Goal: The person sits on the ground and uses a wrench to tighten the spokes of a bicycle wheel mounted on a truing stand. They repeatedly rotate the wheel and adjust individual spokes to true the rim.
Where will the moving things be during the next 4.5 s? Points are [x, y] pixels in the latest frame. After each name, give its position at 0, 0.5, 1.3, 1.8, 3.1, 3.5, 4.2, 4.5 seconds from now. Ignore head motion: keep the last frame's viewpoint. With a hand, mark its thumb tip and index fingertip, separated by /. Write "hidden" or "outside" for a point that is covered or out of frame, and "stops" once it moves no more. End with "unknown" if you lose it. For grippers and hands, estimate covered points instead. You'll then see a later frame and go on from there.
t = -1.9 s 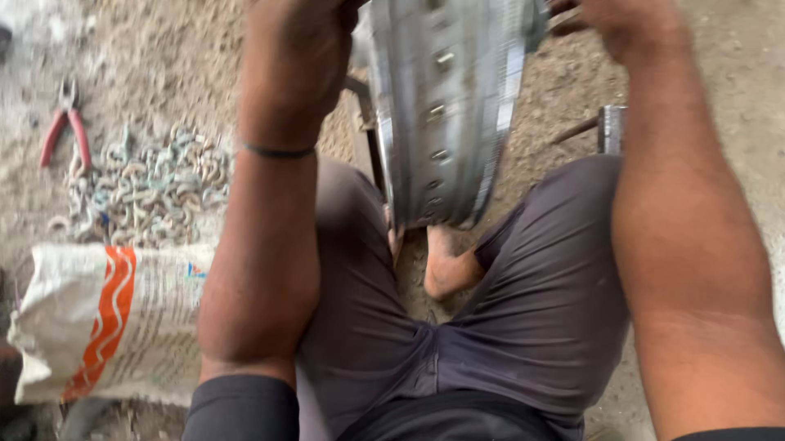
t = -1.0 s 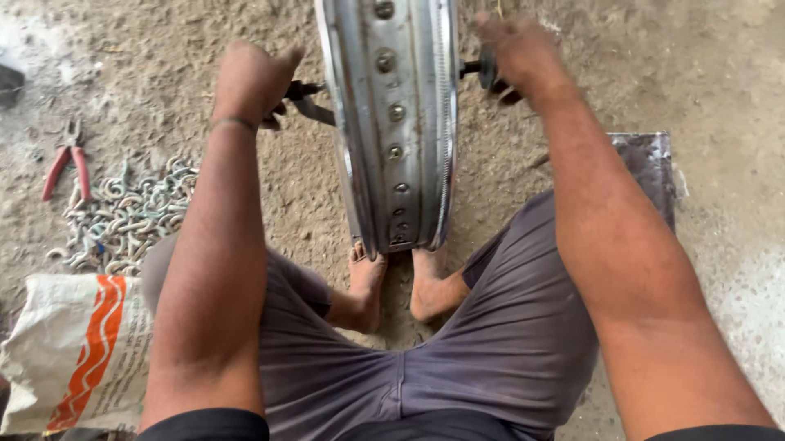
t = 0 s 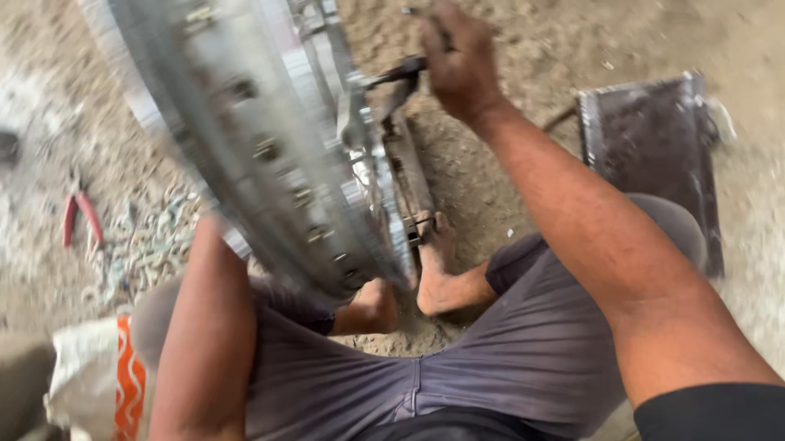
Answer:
chrome spoked wheel: [264, 123] [397, 82] [368, 101] [319, 118] [252, 97] [267, 112] [358, 103] [372, 90]
truing stand screw knob: [234, 132] [236, 130] [207, 151] [216, 144] hidden hidden [226, 131] [227, 130]
truing stand screw knob: [439, 49] hidden hidden [447, 71] [444, 53] [436, 60] [442, 57] hidden
left hand: [225, 111]/[222, 114] [231, 86]/[221, 100] [208, 135]/[229, 115] [205, 127]/[235, 116] [185, 110]/[207, 102] [196, 103]/[205, 92] [219, 95]/[214, 97] [218, 91]/[215, 95]
right hand: [424, 27]/[434, 43] [424, 73]/[422, 66] [438, 66]/[426, 51] [434, 50]/[424, 55] [429, 33]/[418, 42] [411, 61]/[421, 37] [409, 48]/[418, 54] [415, 28]/[420, 51]

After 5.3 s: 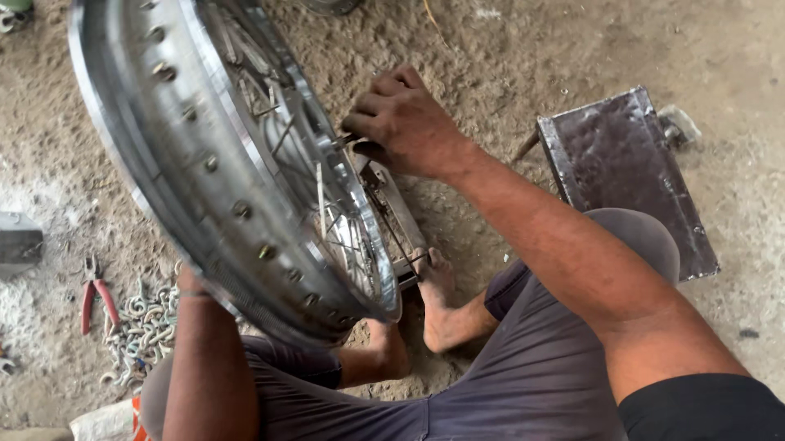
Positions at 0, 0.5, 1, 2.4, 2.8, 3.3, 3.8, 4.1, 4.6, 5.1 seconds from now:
chrome spoked wheel: [239, 165] [225, 173] [293, 179] [345, 133] [345, 142] [342, 165] [277, 183] [233, 176] [244, 184] [243, 180]
truing stand screw knob: hidden hidden hidden hidden hidden hidden [410, 111] [399, 102] [404, 102] [400, 95]
left hand: [236, 188]/[224, 172] [226, 184]/[222, 173] [256, 192]/[259, 187] [251, 177]/[267, 186] [205, 162]/[212, 186] [205, 169]/[206, 188] [193, 168]/[191, 169] [232, 181]/[231, 176] [190, 181]/[192, 176] [169, 170]/[170, 166]
right hand: [355, 146]/[352, 124] [336, 151]/[339, 135] [347, 158]/[347, 134] [349, 127]/[350, 121] [389, 94]/[386, 85] [371, 116]/[379, 101] [388, 100]/[397, 103] [376, 87]/[382, 93] [395, 89]/[400, 105] [383, 83]/[390, 100]

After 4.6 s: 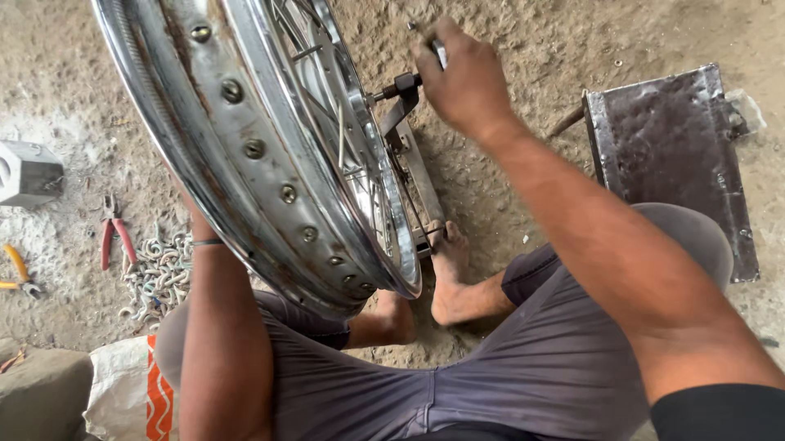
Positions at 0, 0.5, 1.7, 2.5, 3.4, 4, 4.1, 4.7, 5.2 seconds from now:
chrome spoked wheel: [267, 135] [267, 131] [359, 98] [316, 104] [358, 102] [382, 78] [392, 81] [384, 85] [370, 101]
truing stand screw knob: hidden hidden [237, 157] [228, 141] [231, 153] [251, 149] [250, 149] [246, 149] [238, 144]
truing stand screw knob: [439, 61] [436, 54] hidden [424, 66] hidden hidden hidden hidden hidden
left hand: [214, 126]/[215, 122] [194, 113]/[195, 110] [232, 123]/[230, 137] [224, 108]/[227, 123] [229, 118]/[231, 139] [251, 120]/[234, 123] [235, 117]/[218, 109] [241, 118]/[238, 132] [236, 111]/[239, 131]
right hand: [431, 46]/[434, 65] [419, 39]/[424, 59] [405, 77]/[409, 70] [393, 62]/[424, 71] [394, 83]/[396, 65] [461, 11]/[439, 9] [468, 2]/[441, 6] [445, 25]/[435, 31] [397, 59]/[405, 59]

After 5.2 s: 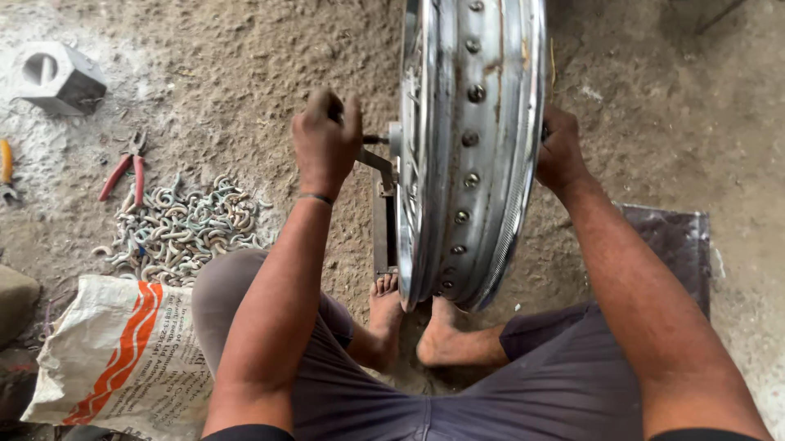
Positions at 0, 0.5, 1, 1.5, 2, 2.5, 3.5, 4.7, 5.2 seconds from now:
chrome spoked wheel: [470, 145] [442, 142] [398, 135] [382, 127] [443, 153] [457, 124] [505, 120] [452, 128] [454, 139]
truing stand screw knob: [336, 132] [334, 133] [335, 139] [335, 145] [336, 150] [327, 130] [345, 128] [318, 110] [318, 110]
truing stand screw knob: hidden [527, 139] [538, 143] [535, 142] [536, 155] hidden hidden hidden hidden
left hand: [351, 105]/[342, 122] [349, 103]/[339, 116] [332, 112]/[344, 119] [322, 118]/[333, 115] [350, 130]/[338, 134] [357, 105]/[338, 108] [361, 96]/[344, 108] [360, 130]/[366, 135] [357, 124]/[374, 133]
right hand: [508, 123]/[510, 125] [511, 124]/[523, 138] [515, 136]/[527, 141] [513, 136]/[529, 143] [513, 141]/[514, 151] [518, 137]/[521, 124] [523, 117]/[516, 119] [490, 50]/[487, 39] unknown

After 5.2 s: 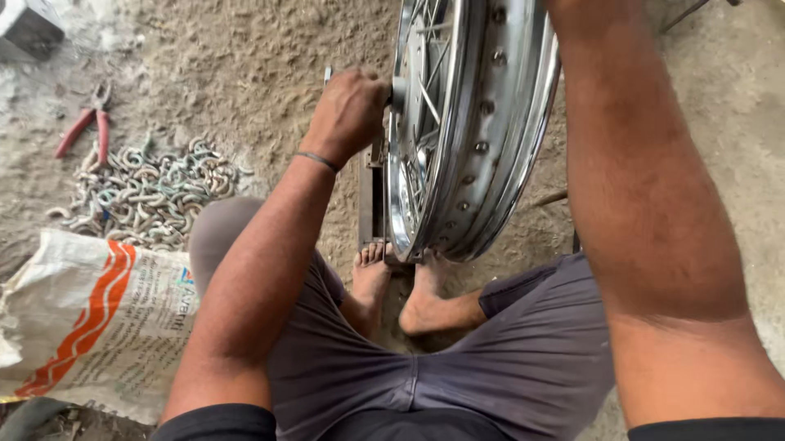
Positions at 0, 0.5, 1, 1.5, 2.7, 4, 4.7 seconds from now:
chrome spoked wheel: [479, 108] [485, 120] [479, 119] [455, 108] [448, 58] [408, 71] [382, 77]
left hand: [372, 93]/[388, 104] [399, 96]/[393, 94] [397, 82]/[394, 94] [398, 85]/[394, 93] [401, 79]/[404, 79] [380, 178]/[380, 160] [382, 221]/[389, 203]

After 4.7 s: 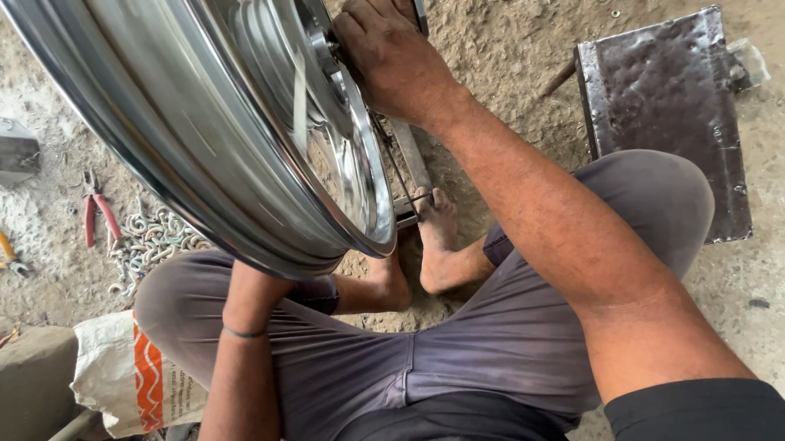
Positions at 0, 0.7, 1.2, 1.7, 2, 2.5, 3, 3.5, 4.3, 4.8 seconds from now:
chrome spoked wheel: [221, 98] [376, 78] [374, 94] [316, 125] [289, 138] [201, 109] [262, 131] [248, 124] [246, 134] [252, 118]
left hand: [307, 239]/[305, 218] [323, 256]/[316, 234] [324, 261]/[323, 253] [357, 252]/[359, 242] [347, 230]/[340, 220] [331, 240]/[327, 220] [316, 270]/[298, 244] [346, 258]/[342, 239] [329, 269]/[324, 262] [296, 253]/[289, 243]
right hand: [342, 55]/[339, 29] [366, 68]/[366, 50] [333, 90]/[337, 62] [695, 195]/[693, 199] [609, 281]/[615, 280] [591, 217]/[619, 204] [565, 220]/[585, 211] [561, 221]/[575, 216] [631, 240]/[639, 240] [576, 115]/[579, 121]

